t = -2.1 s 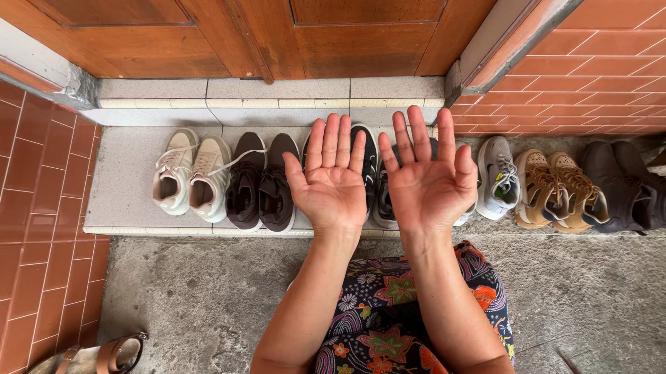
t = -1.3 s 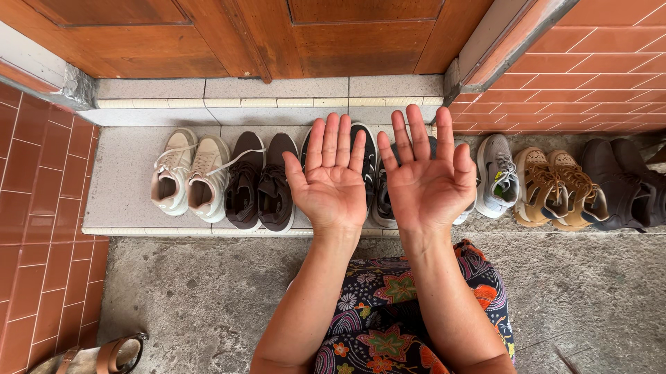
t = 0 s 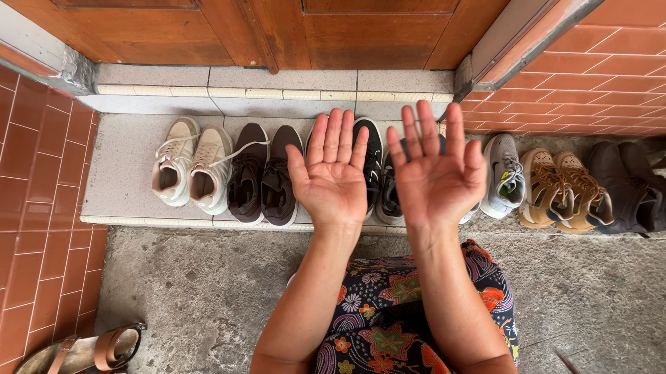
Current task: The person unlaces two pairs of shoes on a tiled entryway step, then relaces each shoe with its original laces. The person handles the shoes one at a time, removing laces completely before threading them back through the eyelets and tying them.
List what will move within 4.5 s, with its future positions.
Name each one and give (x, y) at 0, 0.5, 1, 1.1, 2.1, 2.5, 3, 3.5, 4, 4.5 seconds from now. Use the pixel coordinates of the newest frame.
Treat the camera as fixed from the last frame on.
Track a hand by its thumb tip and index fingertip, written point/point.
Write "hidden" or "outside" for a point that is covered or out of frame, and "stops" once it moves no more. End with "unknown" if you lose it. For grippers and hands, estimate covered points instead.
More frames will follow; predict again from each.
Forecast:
dark gray mesh sneaker: (437, 156) (437, 156) (437, 156) (437, 156) (458, 122) (451, 136) (451, 138) (455, 143) (467, 140) (469, 137)
black shoelace: hidden hidden hidden (436, 169) (439, 139) (434, 151) (436, 154) (441, 155) (441, 154) (441, 148)
left hand: (285, 147)/(325, 114) (335, 135)/(338, 134) (352, 167)/(352, 168) (367, 160)/(364, 164) (437, 164)/(425, 146) (421, 172)/(415, 159) (428, 168)/(425, 161) (438, 155)/(434, 155) (427, 161)/(421, 159) (434, 154)/(428, 154)
right hand: (480, 140)/(456, 102) (398, 113)/(390, 107) (411, 137)/(405, 136) (442, 124)/(439, 125) (453, 151)/(464, 140) (448, 155)/(451, 147) (450, 158)/(447, 153) (444, 168)/(450, 163) (464, 151)/(464, 154) (456, 144)/(457, 142)

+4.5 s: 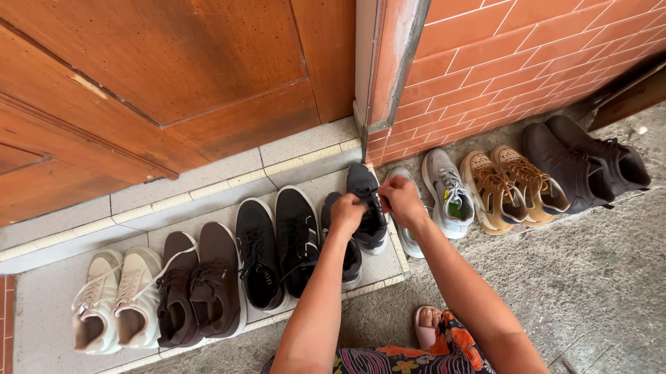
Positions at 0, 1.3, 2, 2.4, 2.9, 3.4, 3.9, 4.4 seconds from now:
left hand: (366, 204)/(361, 204) (359, 205)/(358, 196) (368, 195)/(360, 173) (364, 199)/(354, 179) (361, 218)/(352, 217) (364, 197)/(359, 199) (364, 188)/(360, 186) (363, 197)/(358, 184)
right hand: (381, 188)/(382, 186) (377, 208)/(380, 200) (371, 202)/(372, 199) (372, 201)/(378, 195) (376, 202)/(378, 199) (378, 187)/(382, 188) (376, 179)/(378, 173) (371, 200)/(372, 195)

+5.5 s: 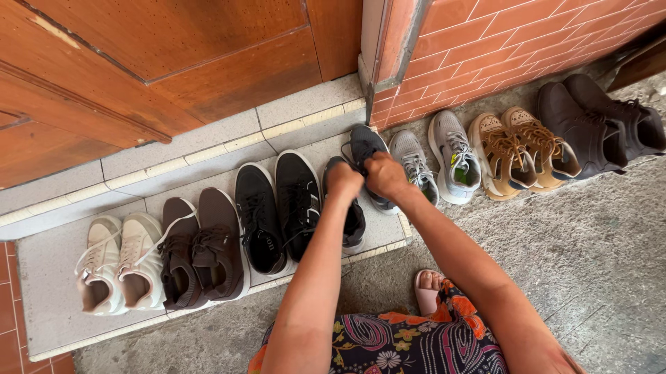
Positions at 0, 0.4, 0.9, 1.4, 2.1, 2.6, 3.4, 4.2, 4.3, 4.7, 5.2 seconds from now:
dark gray mesh sneaker: (371, 161) (373, 167) (367, 160) (366, 154) (370, 151) (360, 145) (358, 135) (358, 134) (358, 135) (365, 135) (354, 137)
black shoelace: (362, 162) (365, 157) (373, 156) (362, 155) (371, 147) (360, 145) (365, 136) (374, 139) (378, 141) (381, 139) (360, 135)
left hand: (354, 174)/(353, 178) (377, 184)/(370, 186) (368, 180)/(365, 182) (368, 178)/(356, 178) (367, 175)/(359, 173) (359, 172)/(352, 172) (355, 164)/(349, 165) (355, 160)/(348, 159) (354, 161)/(348, 158) (360, 161)/(355, 159) (355, 164)/(349, 163)
right hand: (372, 172)/(371, 167) (362, 157)/(362, 162) (405, 145)/(402, 132) (370, 154)/(373, 155) (405, 133)/(409, 111) (376, 147)/(380, 139) (388, 129)/(387, 133) (405, 153)/(410, 153) (434, 141)/(438, 145) (435, 143)/(439, 153) (444, 149)/(437, 151)

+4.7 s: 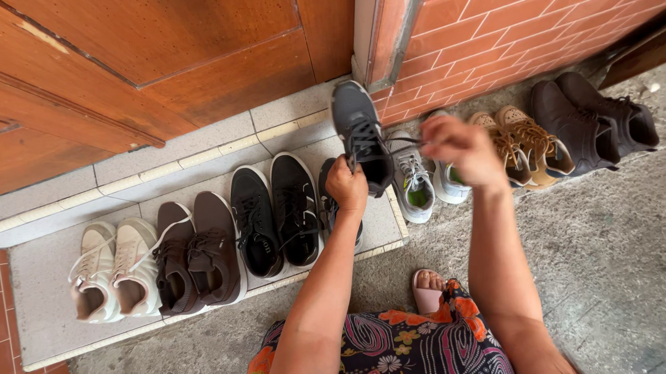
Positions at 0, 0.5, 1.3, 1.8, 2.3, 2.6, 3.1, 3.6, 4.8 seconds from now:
dark gray mesh sneaker: (361, 135) (350, 138) (334, 135) (345, 125) (348, 135) (349, 135) (357, 132) (351, 131) (346, 125)
black shoelace: (377, 140) (355, 136) (344, 142) (348, 127) (356, 143) (365, 138) (372, 137) (371, 140) (352, 132)
left hand: (356, 162)/(352, 160) (352, 165)/(345, 164) (338, 164)/(331, 164) (349, 161)/(340, 157) (344, 173)/(338, 164) (346, 169)/(338, 160) (347, 170)/(343, 162) (343, 167)/(338, 159) (348, 163)/(341, 159)
right hand: (430, 143)/(435, 153) (439, 150)/(432, 151) (388, 176)/(383, 173) (358, 143)/(356, 136) (386, 141)/(381, 118) (426, 106)/(420, 103) (427, 90)/(451, 107) (463, 90)/(433, 118) (373, 151)/(377, 141)

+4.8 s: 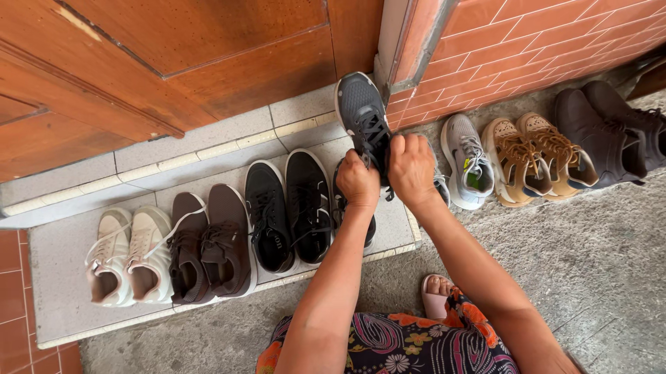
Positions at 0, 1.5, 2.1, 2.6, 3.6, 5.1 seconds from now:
dark gray mesh sneaker: (366, 125) (368, 131) (371, 133) (383, 134) (364, 143) (363, 141)
black shoelace: (373, 132) (374, 136) (385, 137) (390, 144) (366, 143) (386, 147)
right hand: (392, 152)/(397, 142) (406, 146)/(404, 129) (427, 138)/(430, 106) (406, 151)/(405, 137) (475, 121)/(476, 115) (448, 153)/(443, 109)

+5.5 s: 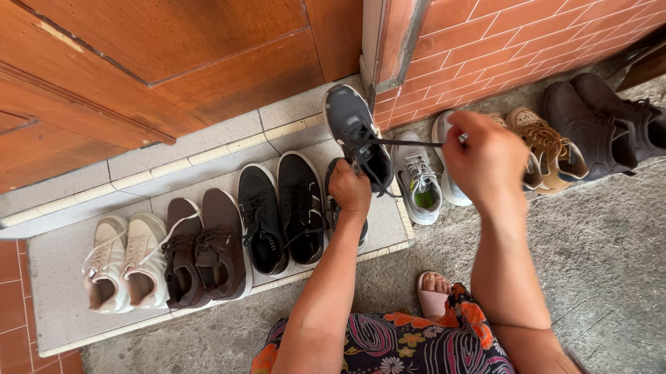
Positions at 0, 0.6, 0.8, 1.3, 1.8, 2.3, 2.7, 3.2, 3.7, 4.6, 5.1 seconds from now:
black shoelace: (379, 142) (365, 140) (364, 141) (358, 148) (358, 134) (367, 135) (380, 135) (392, 134) (366, 136) (379, 149) (365, 150)
right hand: (457, 137)/(452, 118) (385, 155)/(391, 153) (383, 156)/(388, 157) (394, 156)/(394, 161) (362, 167)/(367, 162) (385, 147)/(376, 140) (415, 108)/(412, 114) (499, 98)/(497, 98) (385, 159)/(384, 151) (434, 117)/(430, 116) (373, 131)/(366, 116)

